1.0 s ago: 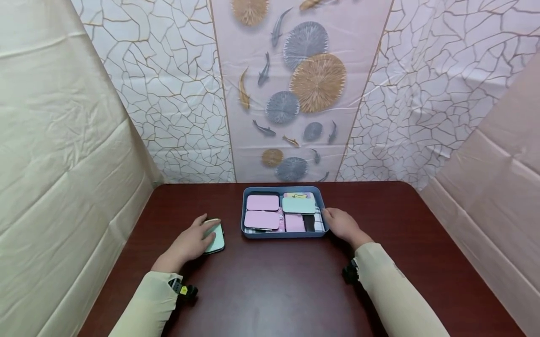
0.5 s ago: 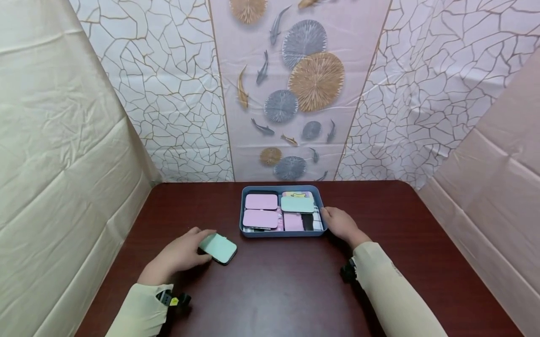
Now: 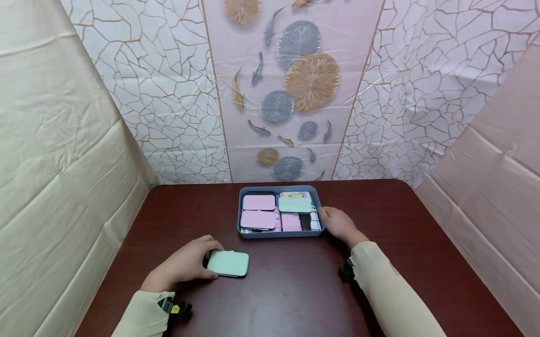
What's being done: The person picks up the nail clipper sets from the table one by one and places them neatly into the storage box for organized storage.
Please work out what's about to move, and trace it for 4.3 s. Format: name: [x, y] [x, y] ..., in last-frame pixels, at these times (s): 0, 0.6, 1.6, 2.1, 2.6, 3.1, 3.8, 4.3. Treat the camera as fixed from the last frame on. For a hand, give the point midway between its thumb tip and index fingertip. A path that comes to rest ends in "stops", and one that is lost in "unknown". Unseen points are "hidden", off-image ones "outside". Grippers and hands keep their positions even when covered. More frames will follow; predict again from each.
mint green nail clipper case: [228, 263] [270, 246] [296, 222] stops
left hand: [228, 262] [268, 247] [296, 222] [296, 222] [299, 223] [302, 224] [253, 216] [245, 226]

